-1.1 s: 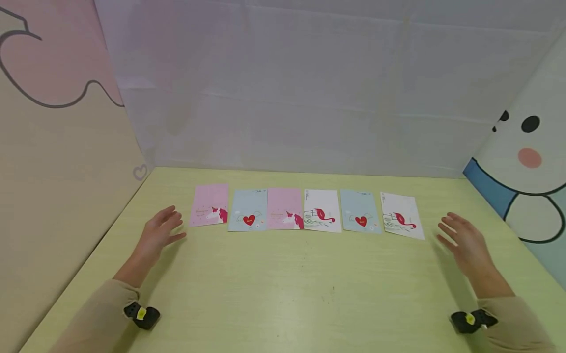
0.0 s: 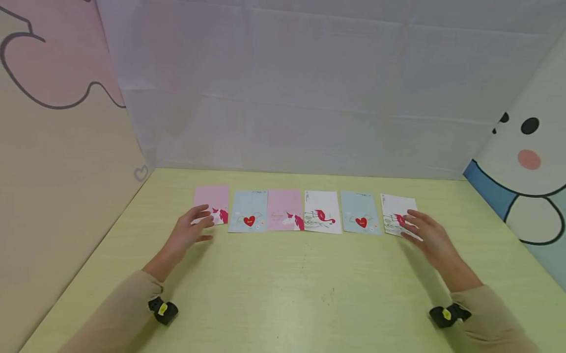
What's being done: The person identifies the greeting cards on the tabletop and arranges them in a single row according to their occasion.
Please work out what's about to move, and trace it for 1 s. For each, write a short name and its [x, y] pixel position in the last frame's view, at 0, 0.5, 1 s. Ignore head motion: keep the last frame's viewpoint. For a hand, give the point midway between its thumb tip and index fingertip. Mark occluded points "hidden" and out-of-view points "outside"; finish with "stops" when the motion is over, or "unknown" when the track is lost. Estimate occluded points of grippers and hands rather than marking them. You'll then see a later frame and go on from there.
left hand: [208, 212] [224, 213] [238, 212]
right hand: [406, 212] [387, 214] [363, 213]

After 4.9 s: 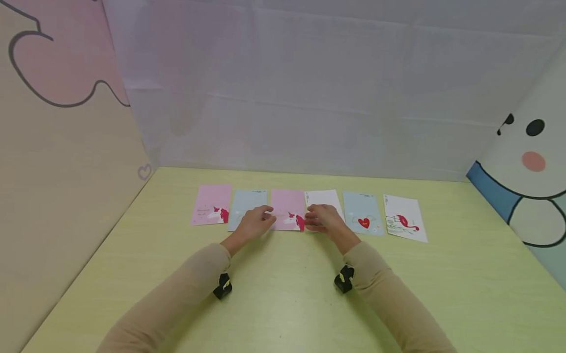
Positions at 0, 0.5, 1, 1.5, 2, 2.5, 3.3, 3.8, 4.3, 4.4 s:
pink unicorn greeting card: [287, 210] [288, 210] [289, 209] [289, 210] [287, 213] [278, 215] [256, 221] [238, 228] [216, 235] [212, 237]
left hand: [273, 214] [272, 213] [270, 213] [269, 213] [268, 215] [257, 218] [235, 222] [217, 226] [195, 234] [190, 235]
right hand: [307, 209] [303, 210] [305, 210] [306, 211] [305, 214] [296, 217] [276, 221] [260, 226] [238, 232] [234, 234]

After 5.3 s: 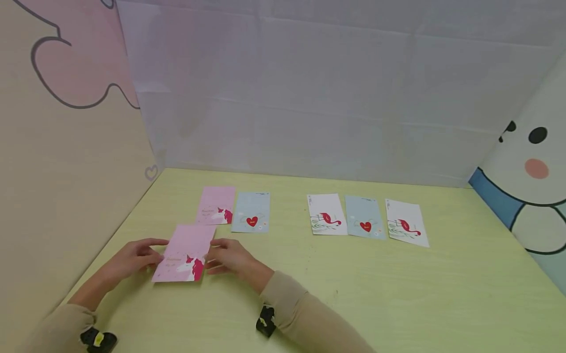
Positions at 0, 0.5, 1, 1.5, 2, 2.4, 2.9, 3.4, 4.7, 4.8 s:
left hand: [164, 249] [160, 256] [160, 257] [160, 258] [165, 240] [180, 228] [194, 223] [196, 214] [197, 208] [197, 208]
right hand: [204, 249] [198, 256] [197, 258] [198, 258] [221, 231] [246, 222] [258, 215] [259, 212] [233, 207] [232, 207]

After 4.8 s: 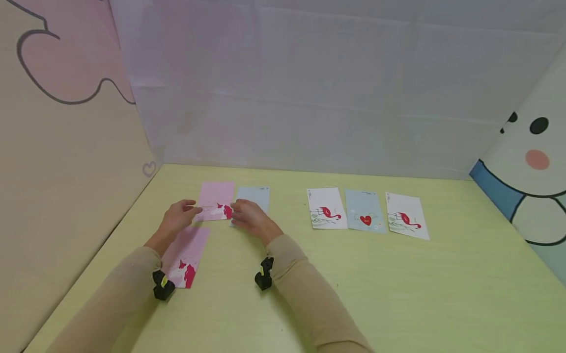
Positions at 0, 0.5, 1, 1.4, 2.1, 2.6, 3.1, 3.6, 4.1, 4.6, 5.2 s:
pink unicorn greeting card: [216, 201] [217, 202] [223, 203] [224, 201] [234, 201] [240, 208] [240, 215] [238, 226] [232, 235] [225, 248] [222, 255]
left hand: [196, 205] [196, 205] [203, 208] [205, 208] [214, 206] [220, 212] [221, 219] [218, 229] [213, 238] [206, 251] [204, 260]
right hand: [231, 203] [233, 204] [232, 207] [235, 209] [248, 212] [256, 212] [260, 212] [259, 222] [255, 232] [248, 243] [245, 249]

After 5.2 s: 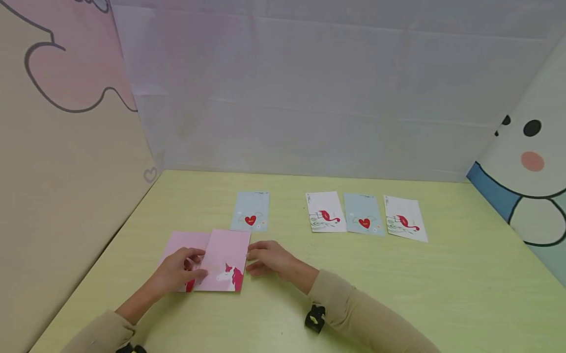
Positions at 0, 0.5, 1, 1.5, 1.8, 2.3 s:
left hand: [204, 265] [203, 268] [202, 265] [201, 264] [201, 263] [198, 235]

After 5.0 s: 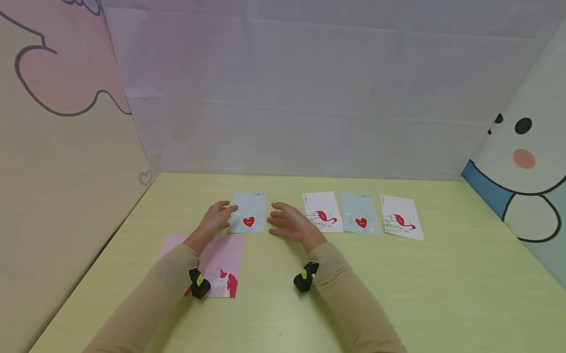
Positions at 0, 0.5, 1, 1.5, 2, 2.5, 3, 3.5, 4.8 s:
light blue greeting card with red heart: [248, 213] [250, 212] [252, 212] [256, 210] [268, 212] [274, 219] [278, 228] [280, 237] [278, 262]
left hand: [231, 204] [230, 208] [234, 208] [239, 208] [249, 212] [255, 219] [259, 227] [261, 235] [259, 261]
right hand: [271, 205] [272, 207] [273, 208] [278, 210] [286, 212] [292, 220] [297, 228] [300, 236] [298, 260]

